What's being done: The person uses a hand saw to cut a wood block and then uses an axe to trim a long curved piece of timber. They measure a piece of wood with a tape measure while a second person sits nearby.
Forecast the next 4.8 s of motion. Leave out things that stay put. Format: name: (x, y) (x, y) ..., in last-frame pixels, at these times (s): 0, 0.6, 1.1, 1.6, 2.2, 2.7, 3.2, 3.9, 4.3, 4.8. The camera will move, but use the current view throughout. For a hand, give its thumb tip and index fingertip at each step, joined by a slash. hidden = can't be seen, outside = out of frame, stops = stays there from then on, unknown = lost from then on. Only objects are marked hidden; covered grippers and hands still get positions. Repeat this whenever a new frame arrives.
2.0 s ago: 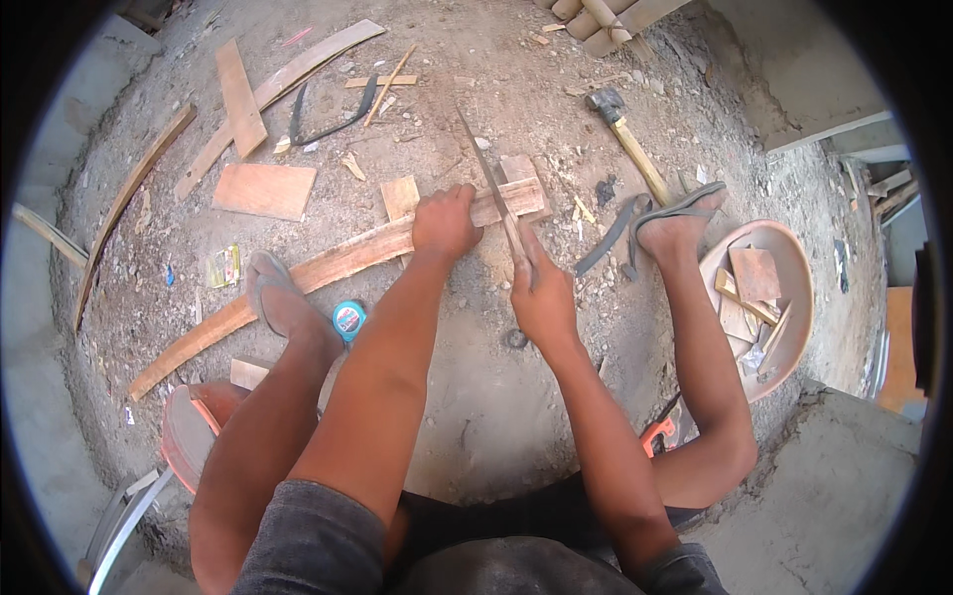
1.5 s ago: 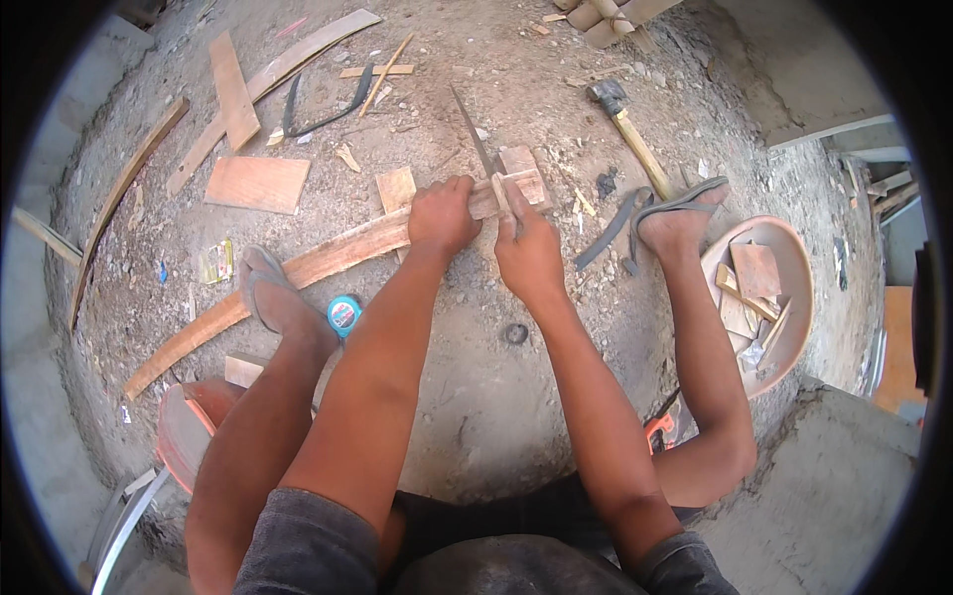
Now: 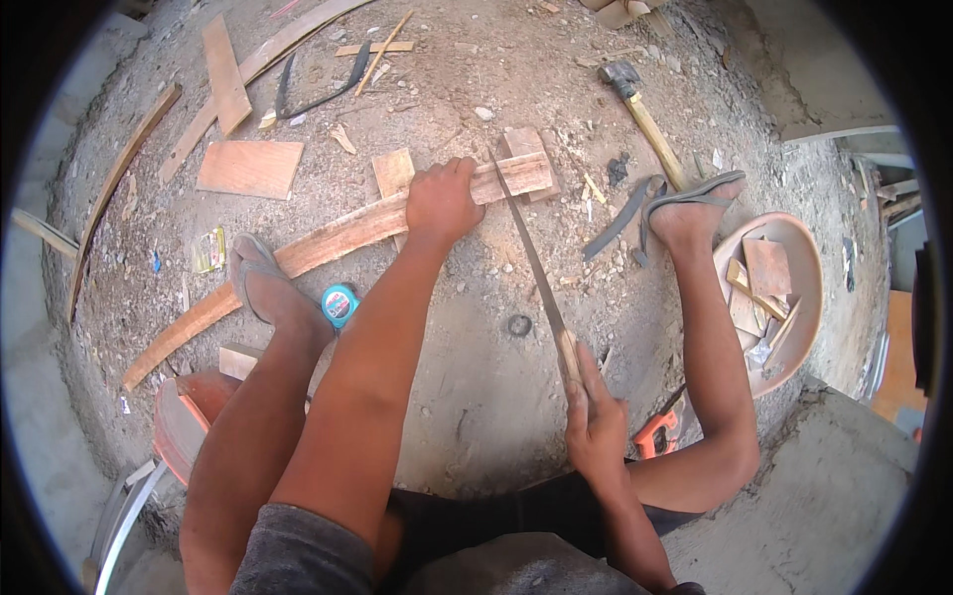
wooden-handled hand saw: (548, 300) (549, 296) (551, 315) (539, 274) (540, 243) (544, 280) (519, 182) (537, 285) (521, 171) (524, 182)
left hand: (474, 204)/(469, 172) (473, 202)/(467, 174) (470, 204)/(462, 177) (481, 199)/(472, 170) (487, 194)/(469, 161) (492, 216)/(475, 182) stops
right hand: (572, 372)/(579, 326) (569, 360)/(576, 317) (565, 381)/(574, 339) (567, 346)/(576, 302) (560, 307)/(569, 262) (579, 376)/(589, 326) (540, 261)/(550, 219) (566, 363)/(577, 314) (543, 252)/(553, 212) (543, 256)/(553, 215)

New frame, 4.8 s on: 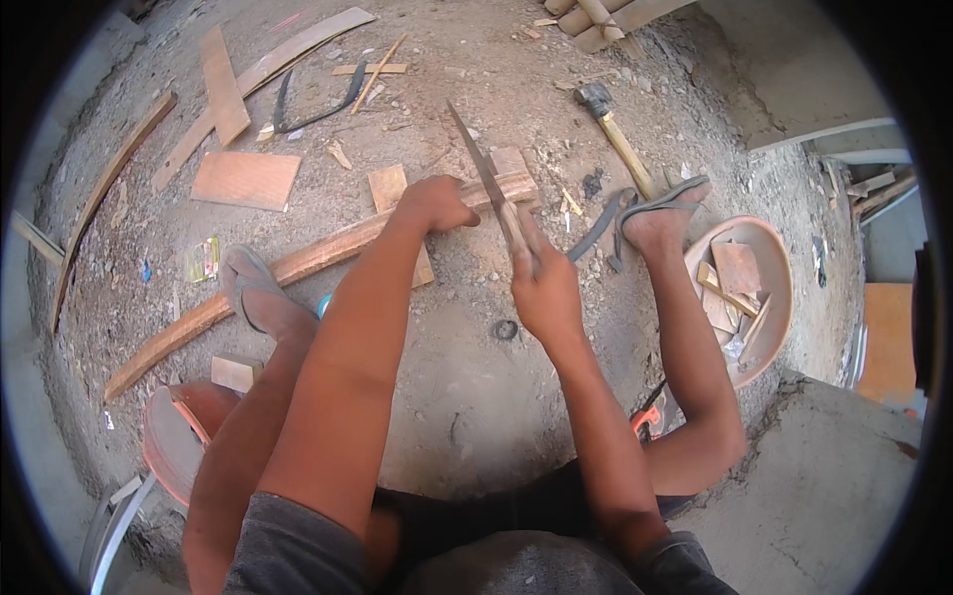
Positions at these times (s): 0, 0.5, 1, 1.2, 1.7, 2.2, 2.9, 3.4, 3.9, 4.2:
wooden-handled hand saw: (494, 193) (481, 182) (507, 263) (515, 288) (490, 177) (488, 171) (477, 177) (478, 152) (488, 166) (531, 320)
long wooden beam: (313, 257) (300, 264) (294, 267) (295, 266) (306, 260) (312, 257) (303, 261) (311, 258) (312, 255) (295, 264)
left hand: (466, 224)/(448, 196) (460, 219)/(446, 195) (455, 217)/(444, 196) (455, 217)/(443, 192) (464, 218)/(454, 190) (463, 215)/(454, 189) (454, 213)/(448, 187) (461, 218)/(458, 193) (459, 215)/(454, 189) (445, 216)/(441, 189)
right hand: (514, 260)/(521, 223) (490, 256)/(507, 209) (544, 353)/(551, 317) (548, 371)/(552, 334) (507, 256)/(527, 215) (510, 264)/(522, 218) (512, 270)/(523, 223) (508, 236)/(516, 191) (519, 258)/(526, 212) (561, 409)/(570, 360)

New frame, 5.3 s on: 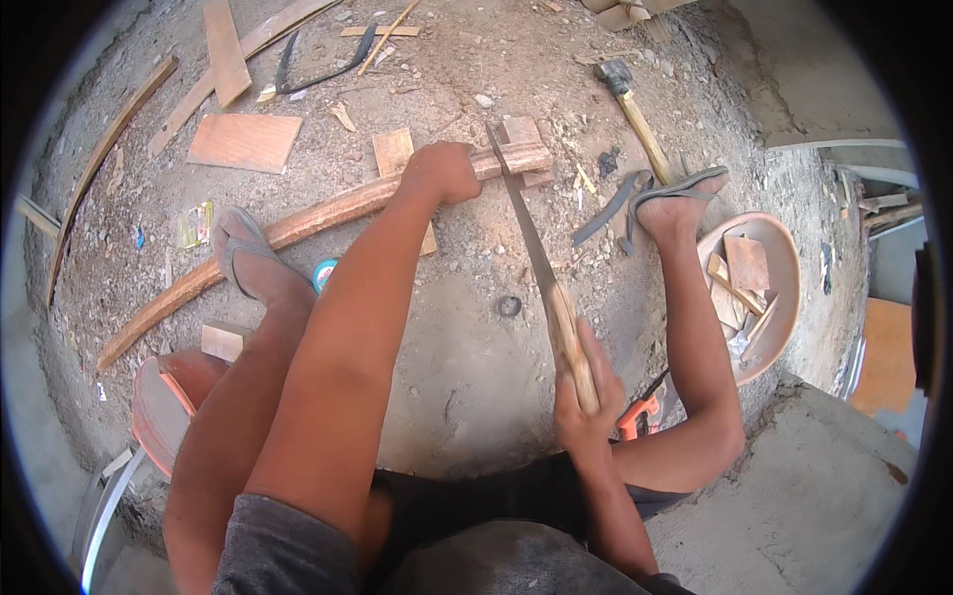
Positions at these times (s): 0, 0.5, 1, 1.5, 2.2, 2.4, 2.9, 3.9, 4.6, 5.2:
wooden-handled hand saw: (541, 263) (529, 191) (511, 135) (519, 131) (510, 136) (552, 301) (529, 222) (519, 142) (515, 179) (510, 146)
long wooden beam: (307, 223) (323, 214) (317, 213) (323, 211) (318, 215) (313, 216) (312, 217) (325, 218) (310, 215) (313, 215)
right hand: (567, 359)/(585, 309) (556, 293)/(572, 241) (533, 224)/(546, 174) (541, 225)/(554, 173) (537, 234)/(550, 186) (571, 388)/(589, 339) (557, 323)/(572, 270) (542, 229)/(554, 180) (538, 268)/(551, 219) (528, 229)/(540, 186)

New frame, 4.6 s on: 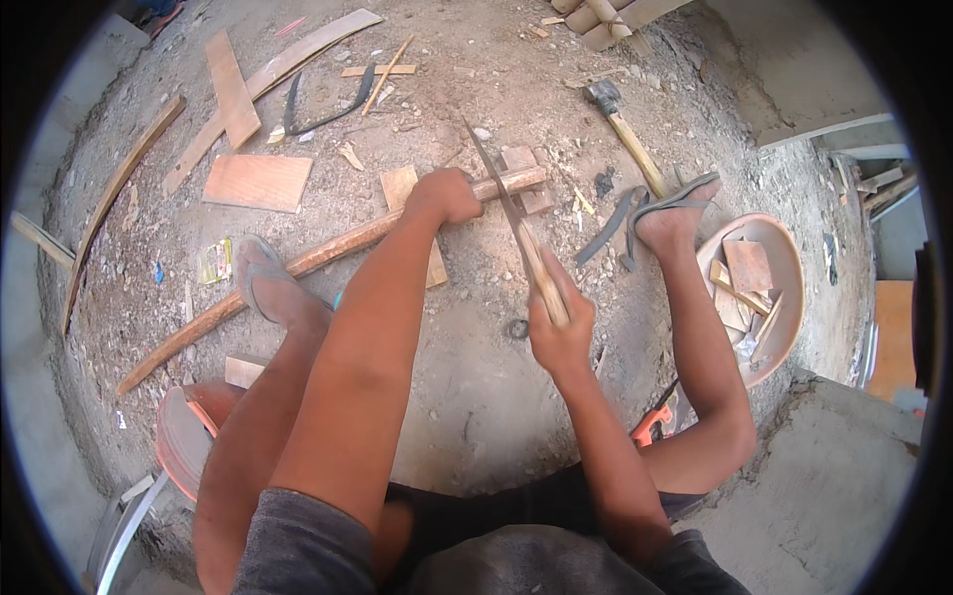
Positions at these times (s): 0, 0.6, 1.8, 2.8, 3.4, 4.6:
wooden-handled hand saw: (511, 210) (505, 178) (527, 253) (554, 316) (552, 299) (730, 314)
short wood offcut: hidden hidden (528, 179) (525, 181) (522, 182) (527, 142)
right hand: (539, 292)/(547, 245) (527, 256)/(535, 214) (560, 322)/(560, 278) (569, 382)/(580, 338) (567, 363)/(575, 321) (717, 431)/(742, 393)

